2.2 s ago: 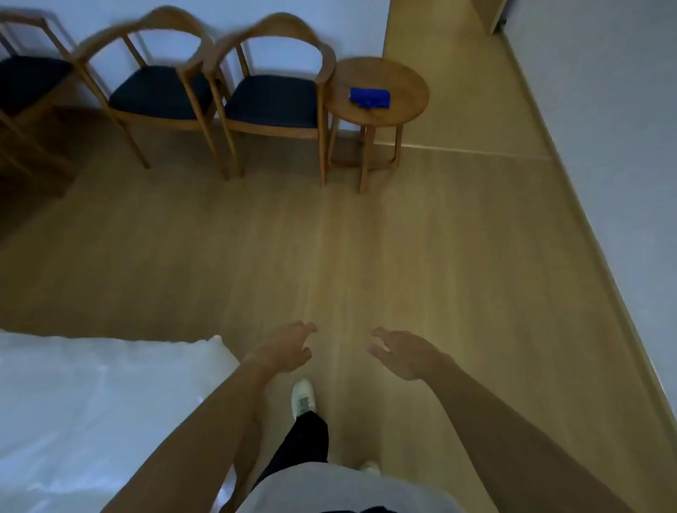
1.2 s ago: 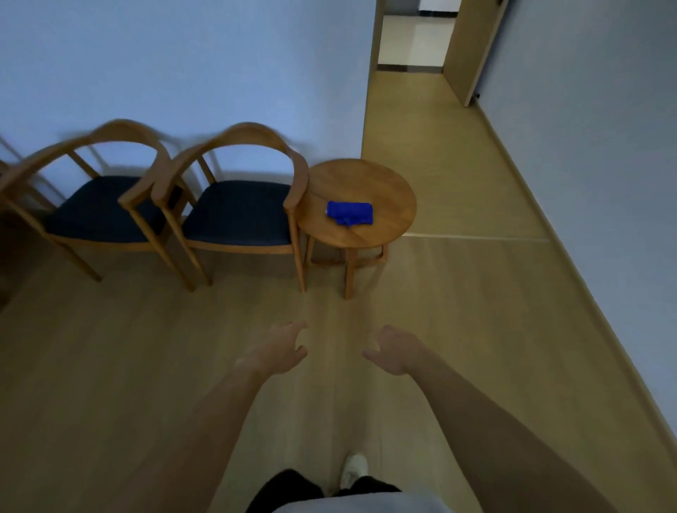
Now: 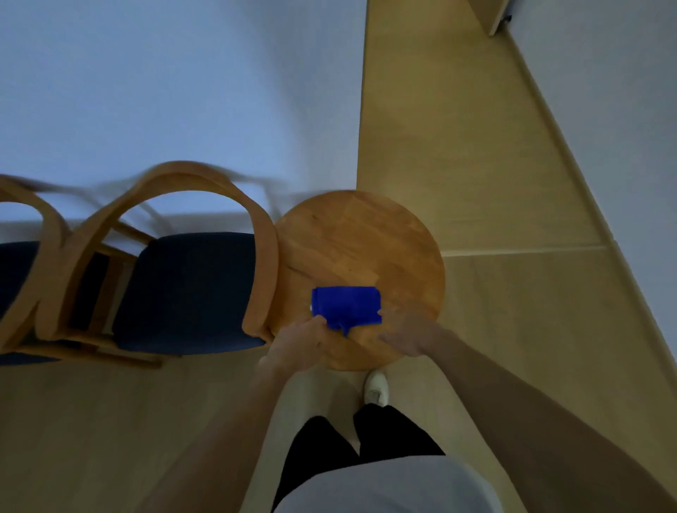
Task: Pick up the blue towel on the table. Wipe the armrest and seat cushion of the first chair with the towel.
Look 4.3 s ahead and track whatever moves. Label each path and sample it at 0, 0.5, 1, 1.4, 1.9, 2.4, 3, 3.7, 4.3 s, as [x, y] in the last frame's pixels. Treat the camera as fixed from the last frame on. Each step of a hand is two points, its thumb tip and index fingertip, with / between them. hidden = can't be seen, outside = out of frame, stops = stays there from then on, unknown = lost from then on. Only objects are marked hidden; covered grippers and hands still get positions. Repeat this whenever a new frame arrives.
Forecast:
blue towel: [347, 306] [343, 305] [346, 309] [343, 255] [288, 232] [124, 299] [18, 352] [52, 306] [68, 304]
left hand: [324, 337]/[326, 329] [322, 302]/[316, 286] [330, 301]/[332, 287] [315, 251]/[319, 249] [266, 224]/[251, 212] [65, 319]/[56, 315] outside [8, 322]/outside [75, 316]/[24, 317]
right hand: [377, 331]/[380, 314] [358, 297]/[365, 276] [360, 302]/[358, 283] [361, 250]/[358, 248] [304, 208]/[305, 209] [113, 281]/[100, 279] [2, 331]/outside [37, 281]/[26, 269] [49, 288]/[50, 286]

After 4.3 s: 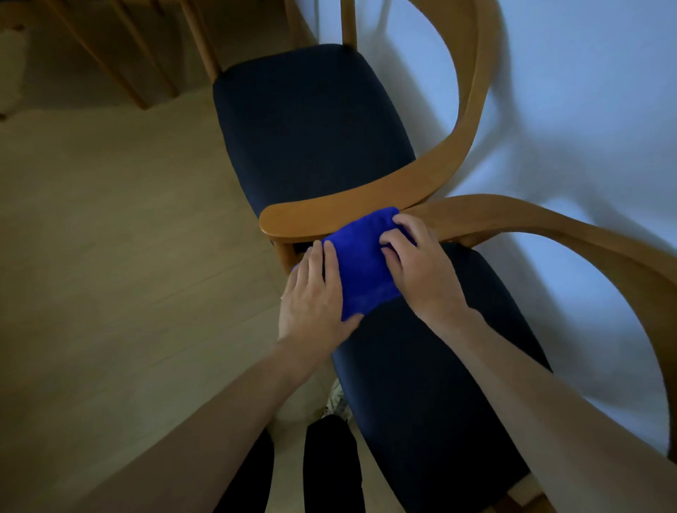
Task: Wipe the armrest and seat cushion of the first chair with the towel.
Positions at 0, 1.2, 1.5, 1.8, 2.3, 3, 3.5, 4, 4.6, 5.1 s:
blue towel: [363, 262] [200, 376] [183, 390] [208, 368] [268, 305] [282, 291] [207, 393] [277, 295] [263, 315] [258, 319]
left hand: [361, 311]/[327, 245] [213, 419]/[175, 362] [179, 441]/[157, 353] [155, 444]/[152, 374] [171, 358]/[184, 324] [165, 344]/[175, 325] [139, 359]/[148, 343] [167, 322]/[176, 309] [172, 303]/[180, 297] [182, 288]/[200, 295]
right hand: [388, 250]/[387, 242] [207, 389]/[188, 364] [169, 383]/[182, 346] [146, 434]/[161, 383] [223, 324]/[243, 288] [282, 331]/[253, 274] [193, 438]/[156, 436] [267, 338]/[235, 289] [259, 356]/[218, 304] [245, 373]/[203, 321]

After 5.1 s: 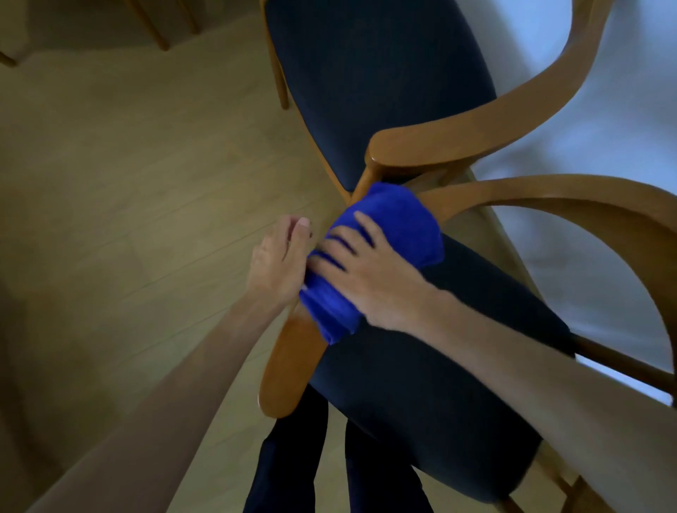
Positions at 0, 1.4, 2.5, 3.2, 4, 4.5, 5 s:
blue towel: [372, 254] [601, 198] [587, 196] outside outside outside outside
left hand: [300, 219]/[309, 229] [497, 238]/[484, 206] [516, 217]/[529, 174] [666, 292]/outside outside [653, 466]/outside outside
right hand: [359, 309]/[317, 256] [558, 206]/[571, 160] [550, 198]/[556, 155] [660, 341]/outside [665, 359]/outside [655, 480]/outside outside

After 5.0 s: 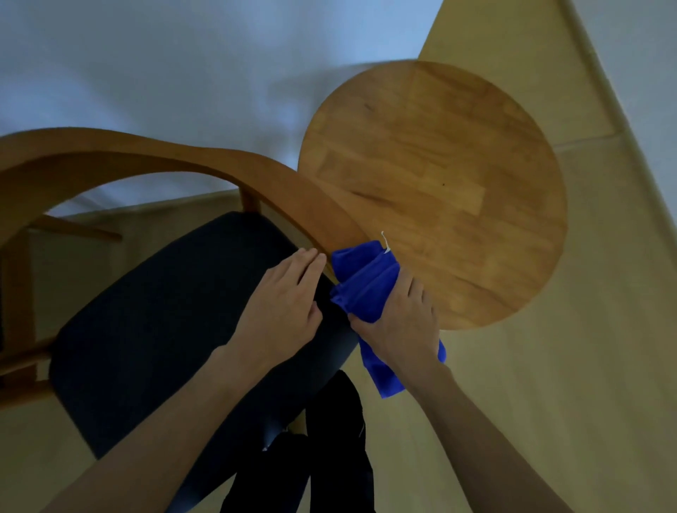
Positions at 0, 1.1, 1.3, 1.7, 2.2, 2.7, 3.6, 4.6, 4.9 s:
blue towel: [381, 309] [270, 189] [322, 226] [384, 313] [390, 361] [387, 313] [356, 256] [302, 205] [246, 173]
left hand: [315, 304]/[319, 257] [208, 232]/[194, 187] [262, 240]/[257, 194] [338, 285]/[342, 241] [349, 331]/[356, 288] [331, 314]/[330, 270] [304, 280]/[293, 245] [265, 261]/[247, 233] [242, 272]/[224, 243]
right hand: [346, 311]/[398, 273] [234, 190]/[245, 138] [279, 224]/[314, 172] [346, 306]/[398, 261] [395, 342]/[405, 347] [354, 304]/[403, 265] [341, 260]/[379, 213] [267, 194]/[272, 159] [210, 178]/[205, 132]

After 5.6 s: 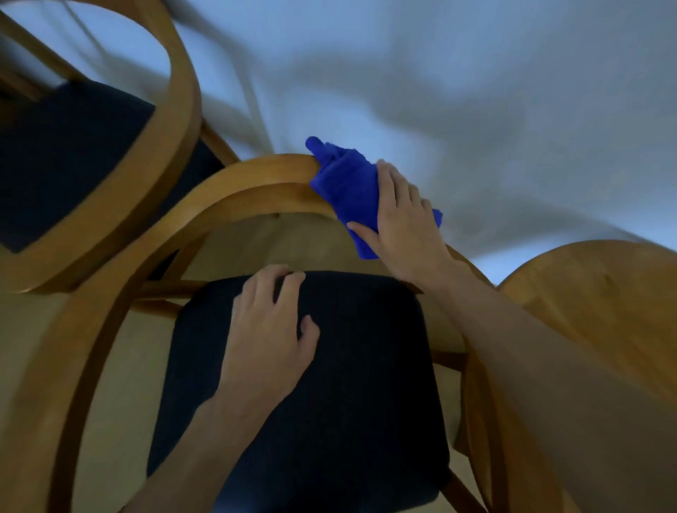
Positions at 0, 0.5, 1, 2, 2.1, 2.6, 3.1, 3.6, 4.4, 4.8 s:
blue towel: [365, 198] [199, 210] [86, 304] [28, 502] [34, 434] outside [26, 467] [38, 420] [278, 427] [283, 415]
left hand: [309, 319]/[301, 276] [144, 335]/[114, 282] [88, 354]/[21, 298] [76, 481]/outside [91, 415]/outside outside [81, 446]/outside [42, 413]/[58, 319] [242, 465]/[254, 446] [245, 415]/[243, 408]
right hand: [348, 218]/[382, 162] [204, 243]/[161, 195] [151, 286]/[101, 223] [107, 399]/[38, 352] [100, 387]/[35, 344] [114, 377]/[69, 311] [58, 444]/[22, 400] [54, 403]/[63, 378] [305, 456]/[298, 432] [306, 414]/[299, 361]

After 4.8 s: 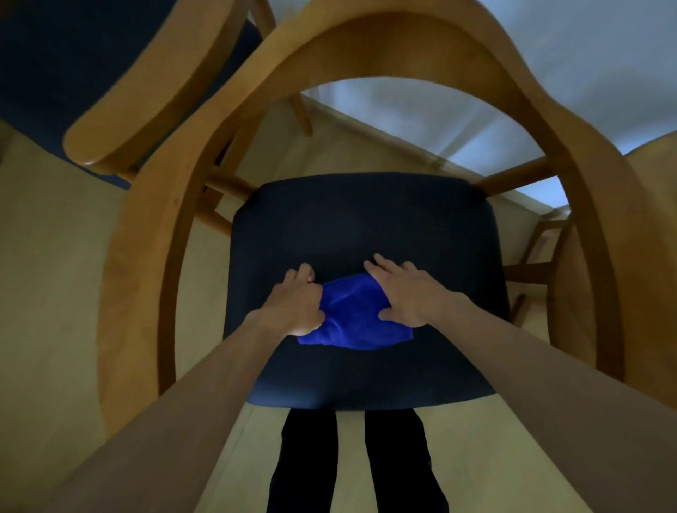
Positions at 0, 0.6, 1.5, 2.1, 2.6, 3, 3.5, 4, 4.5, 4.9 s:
blue towel: [354, 312] [358, 305] [353, 277] [343, 162] [351, 282] [333, 200] [323, 256] [287, 172] [288, 277] [251, 198]
left hand: [317, 310]/[313, 305] [339, 323]/[336, 292] [321, 295]/[344, 268] [315, 179]/[324, 151] [327, 316]/[333, 274] [304, 215]/[311, 183] [299, 282]/[303, 246] [262, 193]/[263, 174] [269, 300]/[267, 260] [224, 215]/[225, 200]
right hand: [378, 311]/[365, 262] [376, 328]/[372, 302] [372, 299]/[354, 267] [369, 172]/[356, 153] [379, 297]/[351, 261] [358, 218]/[345, 185] [355, 275]/[325, 238] [303, 175]/[280, 146] [315, 288]/[279, 258] [272, 192]/[243, 173]

